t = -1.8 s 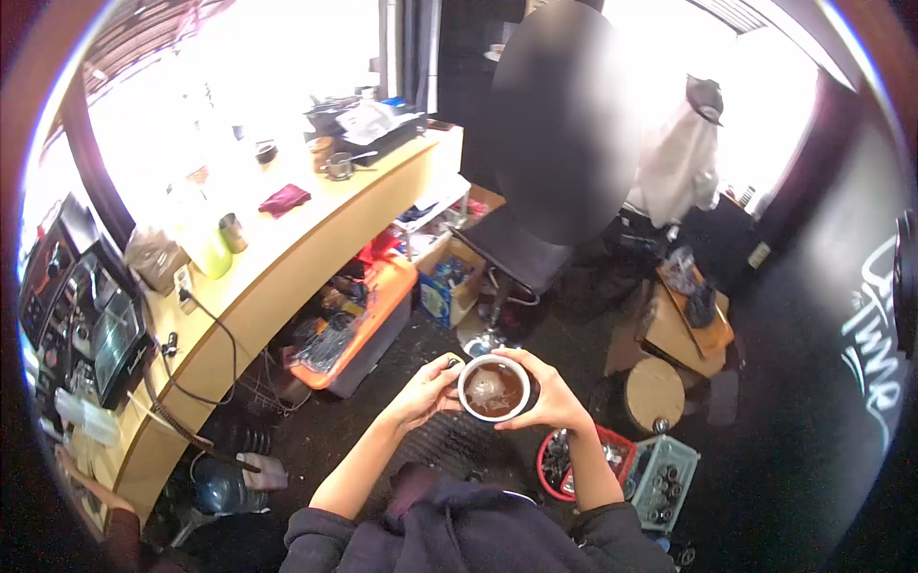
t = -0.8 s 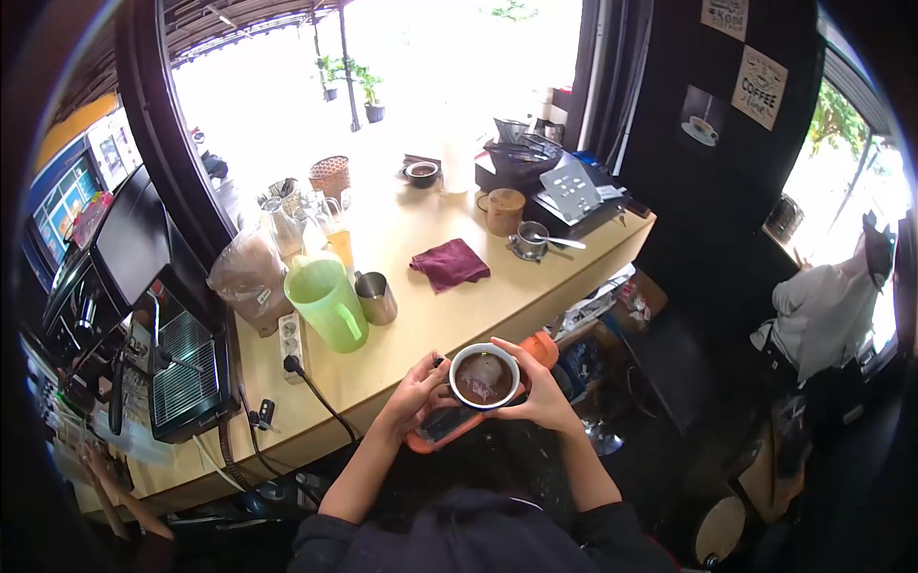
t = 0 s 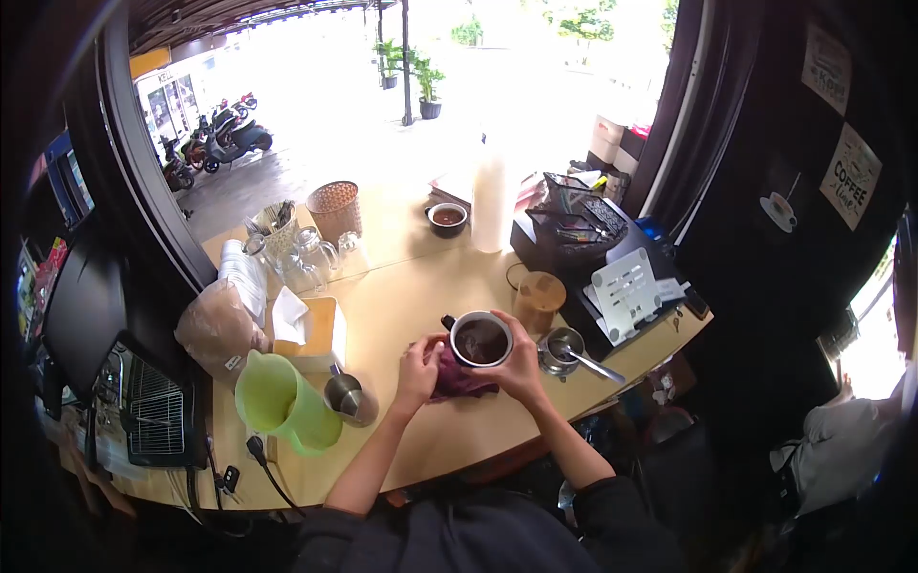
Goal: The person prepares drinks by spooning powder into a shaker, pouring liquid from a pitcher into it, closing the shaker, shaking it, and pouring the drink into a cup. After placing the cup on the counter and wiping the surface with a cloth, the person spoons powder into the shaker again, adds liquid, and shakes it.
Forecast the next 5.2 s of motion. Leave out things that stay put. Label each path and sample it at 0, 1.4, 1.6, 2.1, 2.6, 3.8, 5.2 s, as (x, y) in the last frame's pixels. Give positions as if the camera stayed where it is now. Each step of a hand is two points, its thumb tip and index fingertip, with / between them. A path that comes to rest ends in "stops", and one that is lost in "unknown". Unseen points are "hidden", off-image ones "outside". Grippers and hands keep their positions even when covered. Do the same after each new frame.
black coffee cup with white rim: (480, 341) (416, 233) (409, 227) (402, 212) (403, 211) (397, 329) hidden
left hand: (439, 341)/(441, 335) (448, 361)/(444, 348) (448, 360)/(445, 348) (447, 358)/(443, 348) (448, 360)/(443, 349) outside unknown
right hand: (466, 369)/(493, 314) (411, 260)/(433, 227) (407, 252)/(431, 220) (400, 236)/(425, 202) (402, 238)/(432, 202) outside unknown

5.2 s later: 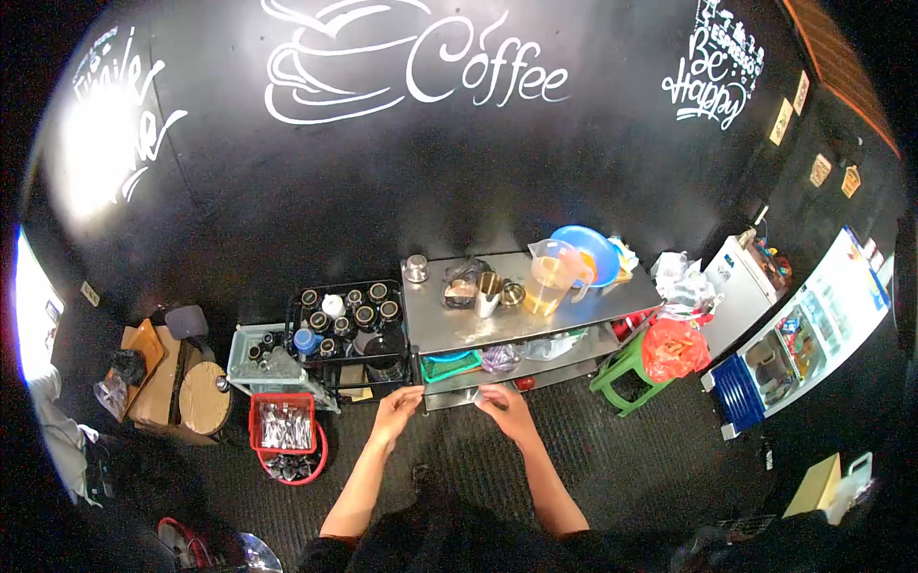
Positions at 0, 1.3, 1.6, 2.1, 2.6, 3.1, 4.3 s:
metal spoon: hidden hidden (497, 267) (491, 287) (485, 270) (500, 235) (498, 245)
plastic bag of brown powder: (462, 289) (462, 289) (462, 289) (462, 289) (469, 288) (473, 283) (476, 273)
left hand: (419, 397)/(423, 388) (466, 317)/(449, 302) (491, 306)/(472, 278) (460, 312)/(457, 294) (459, 297)/(453, 297) (474, 285)/(467, 279) (475, 268)/(472, 265)
right hand: (476, 402)/(481, 389) (477, 305)/(487, 267) (491, 267)/(497, 260) (496, 287)/(501, 282) (493, 264)/(498, 265) (516, 230)/(519, 235) (513, 239)/(513, 242)

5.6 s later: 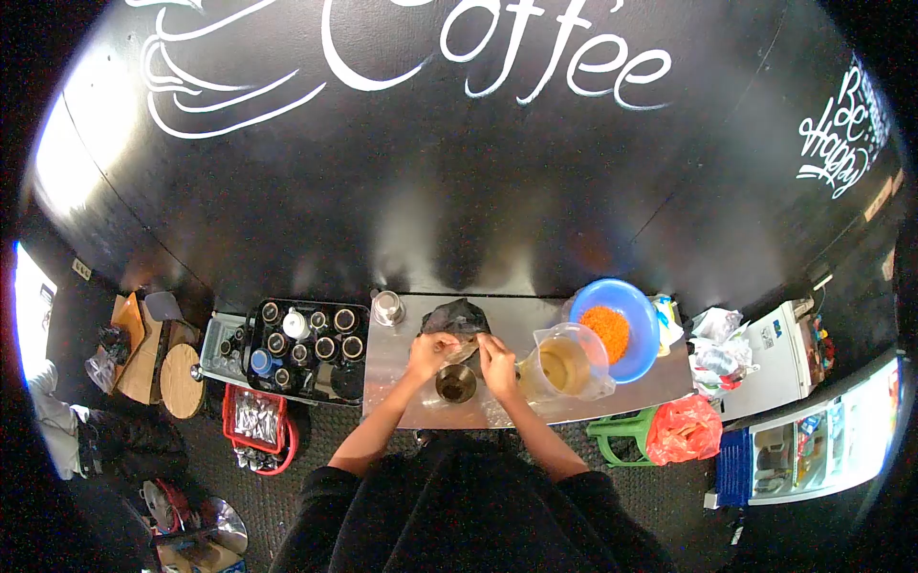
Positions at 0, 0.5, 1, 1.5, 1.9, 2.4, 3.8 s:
metal spoon: (475, 342) (479, 338) (488, 339) (498, 339) (505, 341) (475, 379) hidden
plastic bag of brown powder: (458, 348) (460, 345) (459, 346) (459, 344) (459, 344) (455, 344) (439, 355)
left hand: (458, 345)/(455, 341) (456, 341)/(454, 338) (456, 341)/(454, 338) (460, 342)/(456, 338) (457, 340)/(454, 336) (454, 359)/(450, 351) (414, 356)/(414, 352)
right hand: (483, 342)/(481, 337) (490, 336)/(489, 331) (509, 340)/(505, 337) (525, 338)/(518, 336) (542, 340)/(534, 338) (492, 380)/(487, 373) (486, 336)/(481, 338)

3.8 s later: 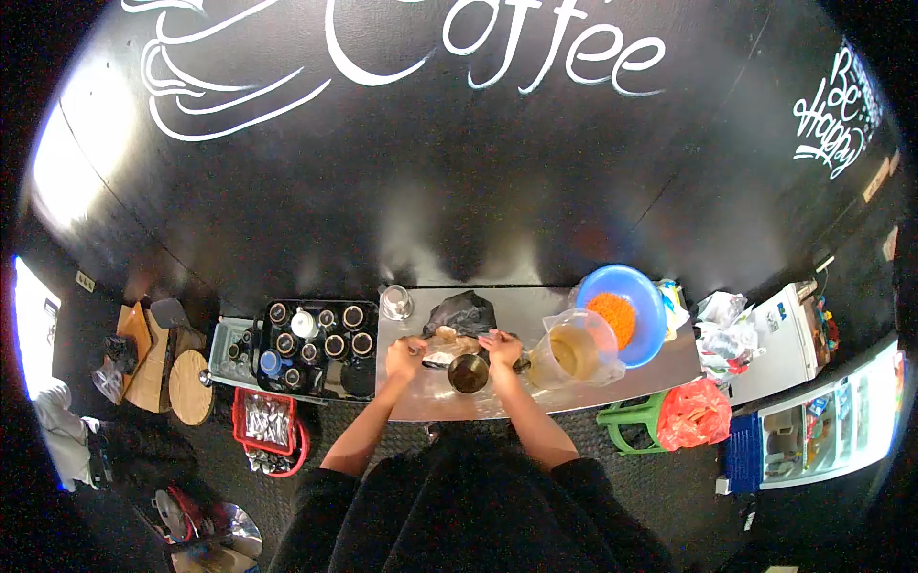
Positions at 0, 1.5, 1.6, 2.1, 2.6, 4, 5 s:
steel shaker body: (468, 372) (531, 384) (537, 384) (547, 380) (548, 380) (547, 380) hidden
clear plastic pitcher: (575, 348) (594, 360) (603, 365) (622, 388) (614, 385) (609, 384) (606, 386)
left hand: (425, 349)/(424, 344) (548, 401)/(523, 368) (555, 400)/(527, 366) (564, 397)/(539, 367) stops
right hand: (495, 326)/(490, 328) (616, 370)/(625, 384) (625, 373)/(634, 387) (648, 386)/(643, 386) (640, 380)/(639, 383) (630, 378)/(641, 384) (634, 379)/(633, 373)

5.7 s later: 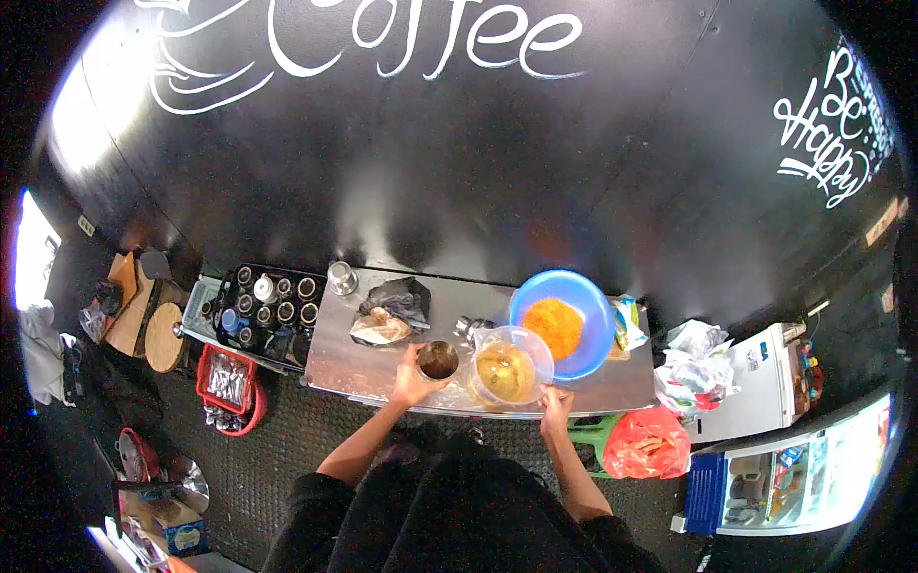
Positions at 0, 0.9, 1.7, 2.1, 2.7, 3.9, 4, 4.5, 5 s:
steel shaker body: (438, 360) (411, 350) (381, 347) (381, 349) (398, 344) (516, 407) (521, 411) (524, 425) (513, 399)
domed steel shaker lid: (472, 331) (472, 331) (415, 272) (401, 257) (359, 302) (675, 478) (669, 475) (668, 484) (636, 473)
clear plastic pitcher: (509, 367) (485, 339) (475, 336) stops
left hand: (450, 379)/(427, 346) (423, 371)/(402, 335) (387, 370)/(375, 328) (392, 375)/(380, 331) (421, 367)/(405, 314) (541, 401)/(521, 340) (539, 419)/(517, 342) (537, 436)/(525, 362) (534, 413)/(507, 350)
right hand: (542, 385)/(543, 394) (529, 345)/(534, 354) (442, 306)/(458, 287) (423, 290)/(443, 270) (401, 349)/(423, 290) (517, 392)/(545, 314) (528, 400)/(538, 319) (528, 432)/(540, 341) (498, 406)/(536, 353)

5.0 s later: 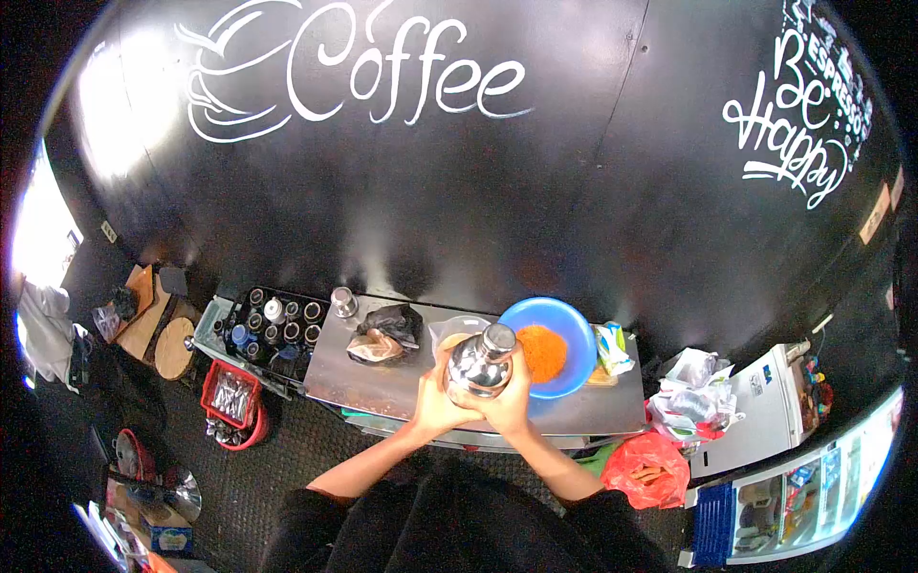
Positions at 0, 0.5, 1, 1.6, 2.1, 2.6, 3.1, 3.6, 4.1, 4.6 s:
steel shaker body: (469, 387) (420, 396) (365, 361) (325, 396) (325, 406) (406, 360) (385, 371) (375, 414) (330, 406) (362, 389)
domed steel shaker lid: (485, 358) (445, 350) (381, 336) (347, 362) (345, 351) (464, 288) (435, 306) (416, 335) (352, 329) (389, 324)
left hand: (490, 403)/(466, 344) (438, 407)/(439, 348) (386, 376)/(367, 330) (342, 419)/(349, 347) (335, 407)/(319, 347) (222, 331)/(263, 305) (243, 318)/(281, 310) (277, 328)/(303, 321) (302, 334)/(324, 330) (310, 329)/(328, 324)
right hand: (453, 390)/(489, 345) (421, 390)/(450, 324) (344, 358)/(385, 323) (317, 400)/(334, 333) (312, 402)/(371, 342) (451, 326)/(449, 303) (433, 331)/(419, 309) (467, 314)/(455, 294) (370, 337)/(376, 314) (379, 338)/(414, 307)

